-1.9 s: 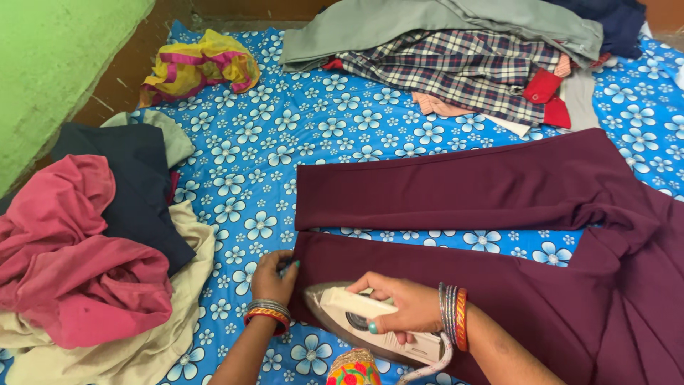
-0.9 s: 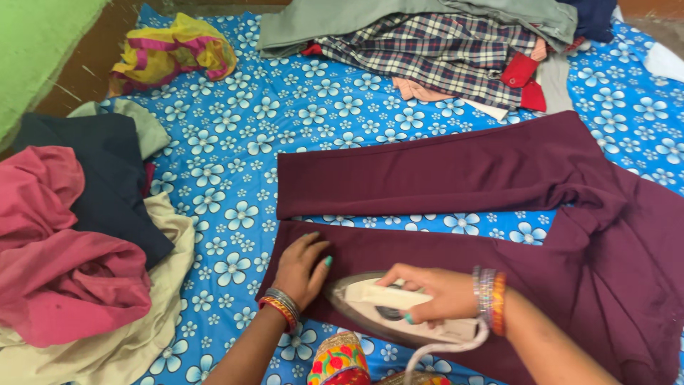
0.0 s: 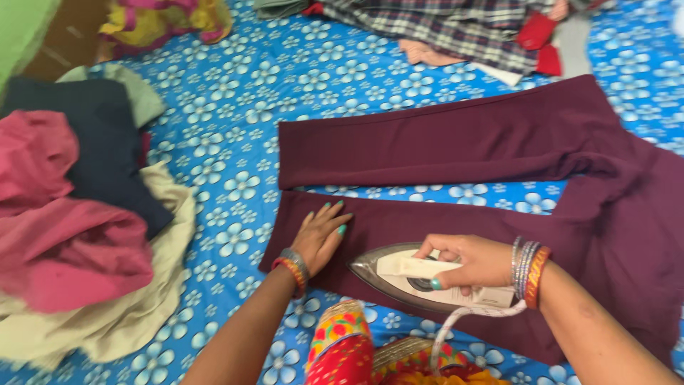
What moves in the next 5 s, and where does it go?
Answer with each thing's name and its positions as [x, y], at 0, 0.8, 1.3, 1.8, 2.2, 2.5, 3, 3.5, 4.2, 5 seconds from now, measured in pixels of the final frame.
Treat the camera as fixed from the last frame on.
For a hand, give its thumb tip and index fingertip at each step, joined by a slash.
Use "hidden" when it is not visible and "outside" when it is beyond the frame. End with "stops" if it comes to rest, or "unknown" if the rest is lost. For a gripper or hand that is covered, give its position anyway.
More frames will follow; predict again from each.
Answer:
cream electric iron: [432, 281] [408, 259] [385, 266] [380, 261] [400, 248] [434, 250] [478, 263] [489, 269] [382, 256] [312, 251]
left hand: [341, 232]/[348, 215] [345, 251]/[346, 215] [336, 235]/[324, 205] [336, 232]/[323, 201] [334, 233]/[322, 201] [334, 232]/[322, 201] [393, 257]/[385, 222] [393, 257]/[386, 221] [320, 225]/[312, 202] [271, 200]/[284, 197]
right hand: [438, 284]/[418, 261] [406, 246]/[402, 228] [383, 246]/[381, 247] [372, 238]/[375, 242] [397, 223]/[401, 225] [445, 224]/[443, 224] [494, 233]/[487, 240] [504, 247]/[496, 250] [380, 234]/[378, 231] [294, 231]/[299, 230]

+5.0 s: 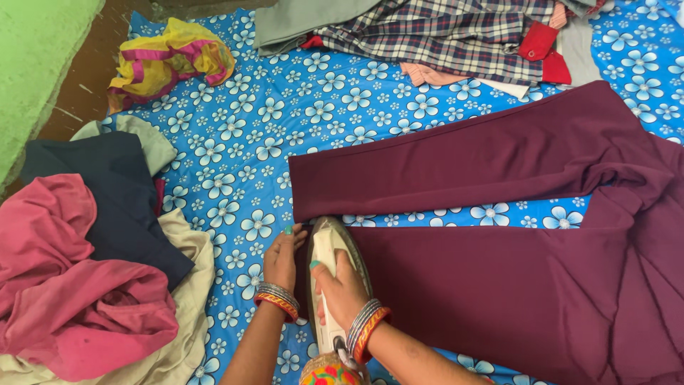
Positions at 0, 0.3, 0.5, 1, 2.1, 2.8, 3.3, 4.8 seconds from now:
cream electric iron: [336, 284] [358, 286] [406, 289] [544, 303] outside outside outside outside
maroon trousers: [593, 225] [593, 225] [593, 225] [593, 225] [581, 248] [556, 238] [471, 245] [459, 255]
left hand: [288, 231]/[300, 226] [312, 234]/[315, 229] [345, 249]/[333, 231] [367, 266]/[356, 235] [430, 245]/[423, 229] [400, 214]/[396, 210] [234, 212]/[232, 213] [467, 260]/[485, 227]
right hand: [315, 265]/[320, 263] [336, 268]/[343, 269] [390, 266]/[391, 264] [535, 273]/[527, 274] outside outside outside [628, 212]/[632, 186]

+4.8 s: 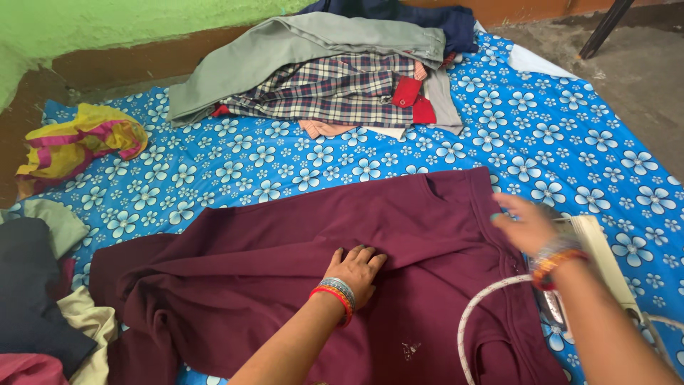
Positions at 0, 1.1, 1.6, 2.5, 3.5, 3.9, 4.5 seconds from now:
maroon trousers: [358, 283] [329, 273] [330, 269] [334, 318] [330, 140] [341, 186] [355, 236]
left hand: [372, 287]/[383, 253] [265, 262]/[252, 232] [232, 232]/[243, 206] [211, 346]/[216, 322] [196, 161]/[181, 150] [217, 245]/[234, 231] [235, 330]/[241, 309]
right hand: [494, 218]/[495, 196] [441, 204]/[446, 176] [457, 201]/[464, 182] [493, 377]/[480, 356] [483, 139]/[491, 115] [484, 243]/[474, 228] [501, 343]/[489, 323]

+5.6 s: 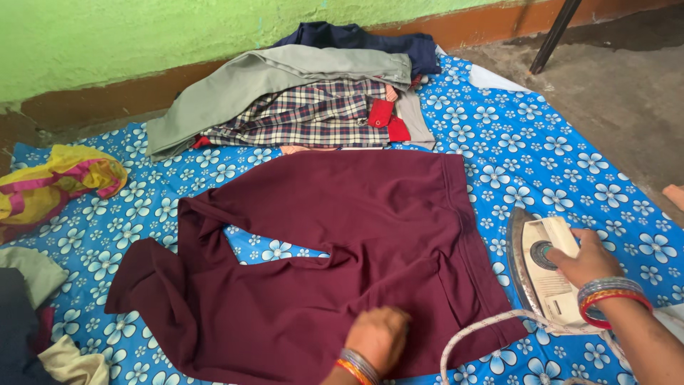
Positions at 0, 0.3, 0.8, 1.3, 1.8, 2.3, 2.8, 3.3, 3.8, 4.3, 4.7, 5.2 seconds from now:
cream electric iron: [552, 271] [546, 273] [552, 276] [552, 276] [553, 274] [454, 320] [415, 329] [438, 325] [420, 322] [442, 323] [429, 322] [435, 318]
maroon trousers: [340, 259] [332, 259] [325, 256] [326, 259] [322, 260] stops
left hand: [401, 330]/[405, 317] [341, 266]/[324, 246] [310, 239]/[311, 236] [337, 301]/[329, 272] [376, 377]/[379, 359] [342, 336]/[345, 319] [335, 282]/[326, 255] [328, 258]/[323, 244] [373, 299]/[367, 266] [374, 296]/[360, 260] [380, 304]/[359, 263] [381, 310]/[363, 260]
right hand: [548, 253]/[574, 235] [536, 253]/[566, 222] [432, 372]/[438, 373] [469, 325]/[478, 335] [550, 259]/[560, 258] [458, 288]/[457, 306] [413, 318]/[417, 324] [446, 305]/[443, 316] [425, 303]/[424, 313] [447, 300]/[445, 310] [431, 300]/[430, 306] [437, 292]/[437, 300]

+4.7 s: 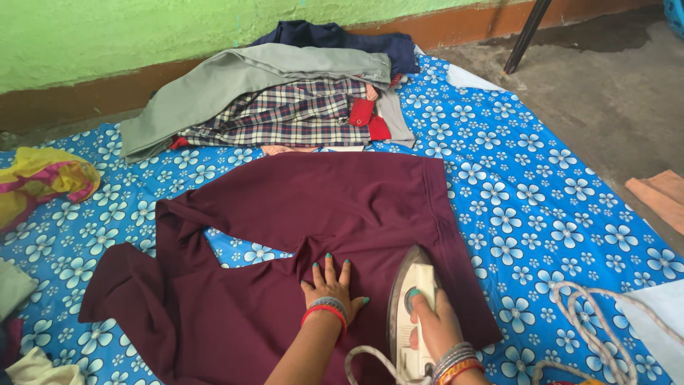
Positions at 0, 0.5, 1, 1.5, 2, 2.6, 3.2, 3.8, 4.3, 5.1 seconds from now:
cream electric iron: [415, 315] [420, 311] [456, 319] [477, 276] [484, 289] [471, 237] [452, 203] [492, 283] [509, 298] [535, 264]
left hand: [367, 300]/[345, 260] [368, 306]/[349, 257] [367, 307]/[349, 258] [367, 307]/[349, 257] [368, 306]/[348, 258] [368, 303]/[348, 258] [366, 299]/[348, 259] [367, 303]/[348, 261] [350, 326]/[338, 292] [350, 327]/[335, 305]
right hand: [416, 294]/[416, 299] [422, 285]/[422, 293] [464, 294]/[456, 300] [483, 246]/[475, 251] [485, 258]/[480, 265] [471, 207]/[466, 218] [450, 175]/[449, 182] [487, 255]/[489, 257] [509, 269]/[508, 278] [451, 250]/[468, 230]

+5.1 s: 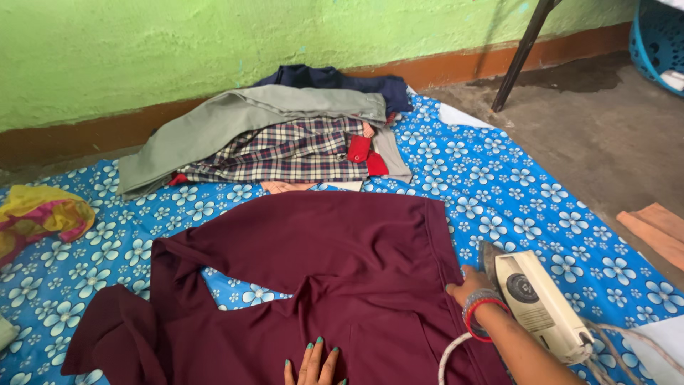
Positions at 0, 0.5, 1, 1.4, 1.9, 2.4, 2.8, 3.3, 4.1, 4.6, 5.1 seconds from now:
cream electric iron: [534, 304] [534, 304] [534, 304] [534, 304] [534, 304] [534, 304] [534, 304] [534, 304] [515, 298] [539, 300] [428, 281]
maroon trousers: [306, 297] [306, 299] [309, 298] [302, 294] [316, 295] [313, 294] [326, 296] [323, 299] [319, 320] [321, 328] [321, 328]
left hand: [349, 369]/[332, 345] [346, 375]/[334, 347] [322, 368]/[318, 340] [272, 346]/[258, 316] [235, 348]/[226, 333] [325, 311]/[312, 275] [332, 299]/[318, 288] [316, 291]/[316, 284] [313, 336]/[311, 325] [430, 338]/[425, 290] [432, 359]/[435, 332]
right hand: [449, 285]/[465, 265] [454, 279]/[454, 270] [450, 280]/[457, 281] [464, 271]/[466, 263] [453, 286]/[470, 256] [453, 285]/[447, 260] [453, 286]/[474, 259] [465, 277]/[483, 254] [494, 285]/[490, 269] [529, 276]/[537, 269] [439, 282]/[423, 262]

